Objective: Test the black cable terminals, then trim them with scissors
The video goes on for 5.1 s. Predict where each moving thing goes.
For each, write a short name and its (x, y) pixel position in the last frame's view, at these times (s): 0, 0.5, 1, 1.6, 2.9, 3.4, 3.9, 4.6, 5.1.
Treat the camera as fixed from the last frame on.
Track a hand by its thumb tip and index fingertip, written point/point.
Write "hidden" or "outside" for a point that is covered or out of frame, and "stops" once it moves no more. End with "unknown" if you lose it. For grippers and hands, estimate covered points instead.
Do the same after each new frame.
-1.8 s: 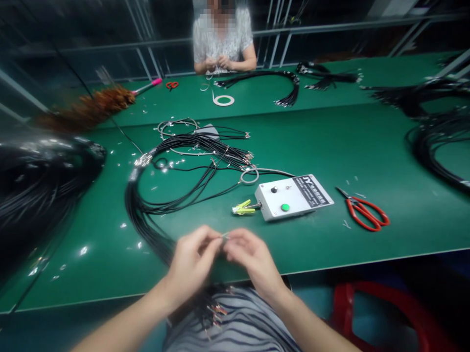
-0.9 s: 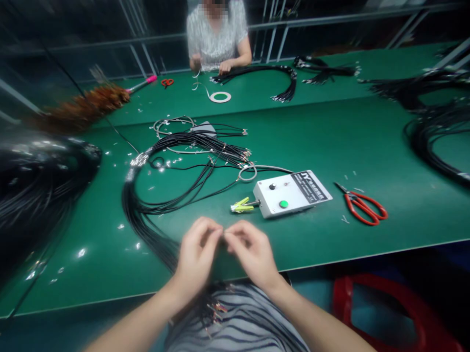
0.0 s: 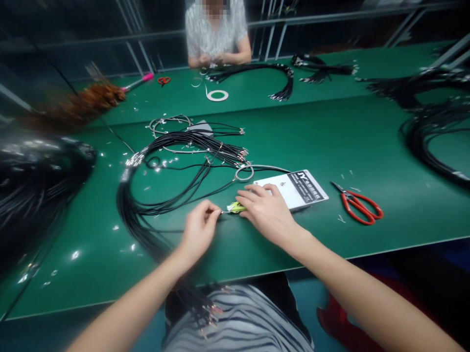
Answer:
black cable: (160, 231) (165, 225) (166, 224) (165, 232) (177, 218) stops
left hand: (220, 209)/(220, 215) (223, 205)/(223, 211) (224, 206)/(225, 211) (219, 210)/(220, 215) (226, 243)/(229, 248) (228, 244)/(229, 250) (227, 241)/(227, 247) (237, 247)/(244, 235) (227, 234)/(228, 239)
right hand: (242, 209)/(239, 200) (241, 202)/(245, 206) (245, 208)/(243, 199) (287, 218)/(284, 220) (235, 275)/(228, 277) (240, 241)/(239, 241) (238, 240)/(239, 238) (230, 241)/(229, 242) (236, 234)/(234, 241)

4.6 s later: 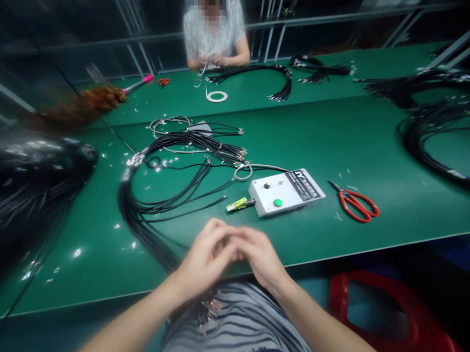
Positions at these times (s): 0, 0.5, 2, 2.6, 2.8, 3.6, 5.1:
black cable: (163, 236) (165, 236) (171, 232) (169, 234) (166, 243) (166, 190) (170, 196)
left hand: (235, 244)/(242, 232) (225, 231)/(227, 237) (222, 207)/(225, 213) (222, 207)/(225, 212) (215, 211)/(218, 215) (176, 171)/(176, 171) (213, 230)/(214, 236)
right hand: (228, 238)/(227, 239) (234, 231)/(233, 238) (243, 203)/(242, 205) (290, 222)/(281, 221) (288, 219)/(281, 218) (267, 241)/(261, 233) (221, 222)/(220, 222)

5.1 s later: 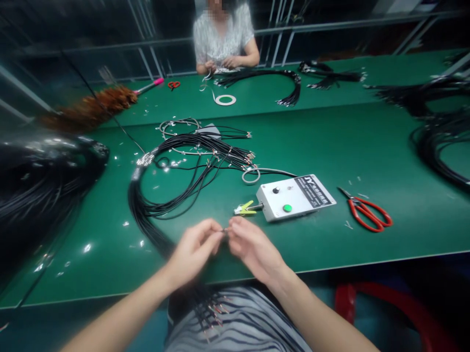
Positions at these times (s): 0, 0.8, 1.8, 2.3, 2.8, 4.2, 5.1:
black cable: (164, 238) (164, 239) (164, 236) (168, 239) (174, 236) (178, 233) (177, 237)
left hand: (223, 232)/(224, 239) (220, 234)/(225, 241) (221, 224)/(217, 226) (229, 236)/(236, 243) (226, 212)/(229, 217) (230, 210)/(231, 215) (226, 212)/(227, 216)
right hand: (232, 225)/(230, 225) (229, 228)/(229, 229) (232, 228)/(230, 232) (235, 237)/(240, 241) (249, 206)/(245, 205) (251, 206)/(247, 206) (293, 222)/(293, 219)

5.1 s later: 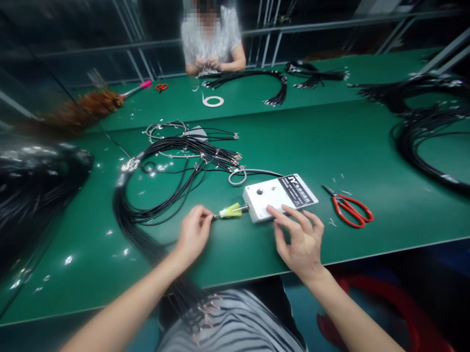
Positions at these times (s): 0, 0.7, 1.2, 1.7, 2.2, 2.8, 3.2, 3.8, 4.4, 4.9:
black cable: (159, 243) (163, 192) hidden hidden hidden hidden hidden hidden hidden hidden
black cable: hidden hidden (150, 251) (145, 240) (146, 243) (148, 243) (148, 243) (149, 243) (150, 245) (154, 245)
left hand: (210, 215)/(212, 219) (180, 158)/(176, 157) (208, 300)/(205, 306) (204, 244)/(211, 247) (212, 242)/(210, 248) (211, 239)/(213, 249) (211, 238)/(213, 243) (208, 238)/(213, 235) (212, 236)/(213, 240) (215, 236)/(221, 244)
right hand: (276, 222)/(274, 220) (265, 246)/(257, 238) (258, 251)/(250, 245) (203, 308)/(180, 289) (224, 229)/(221, 235) (224, 230)/(221, 235) (218, 240)/(218, 240) (213, 236)/(214, 237) (219, 239)/(218, 245) (223, 236)/(224, 240)

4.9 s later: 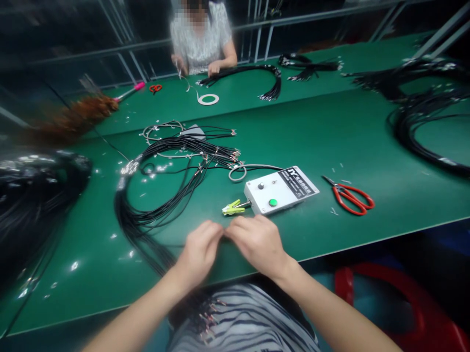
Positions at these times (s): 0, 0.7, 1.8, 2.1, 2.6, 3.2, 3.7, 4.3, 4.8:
black cable: (160, 244) (162, 242) (166, 240) (164, 244) (155, 209) hidden hidden hidden hidden
black cable: hidden hidden hidden hidden hidden (157, 250) (155, 247) (153, 239) (155, 239)
left hand: (220, 233)/(226, 241) (217, 212)/(221, 220) (220, 212)/(223, 219) (216, 213)/(219, 221) (170, 170)/(173, 172) (216, 291)/(210, 298) (213, 280)/(211, 290) (215, 243)/(221, 245) (216, 241)/(220, 243)
right hand: (228, 232)/(229, 236) (235, 206)/(239, 209) (288, 215)/(284, 215) (280, 216)/(276, 218) (269, 238)/(263, 235) (264, 239)/(259, 235) (244, 252)/(232, 248) (229, 230)/(227, 235) (223, 236)/(226, 238)

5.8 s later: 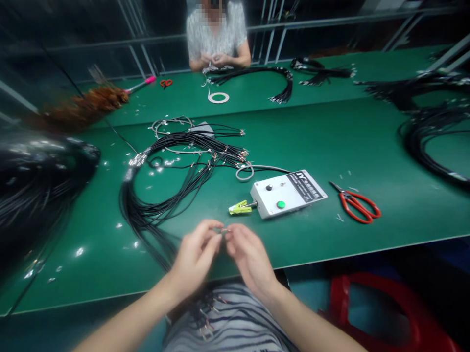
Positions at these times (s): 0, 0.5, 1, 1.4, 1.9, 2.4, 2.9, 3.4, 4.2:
left hand: (220, 235)/(223, 228) (218, 234)/(222, 222) (219, 228)/(218, 228) (219, 235)/(221, 237) (225, 249)/(228, 255) (224, 243)/(225, 248) (227, 252)/(230, 262) (226, 250)/(225, 256) (214, 229)/(211, 230)
right hand: (234, 227)/(228, 228) (223, 227)/(221, 230) (222, 231)/(222, 239) (235, 230)/(230, 238) (229, 258)/(229, 263) (234, 252)/(235, 255) (233, 262)/(233, 269) (230, 260)/(228, 265) (215, 237)/(215, 242)

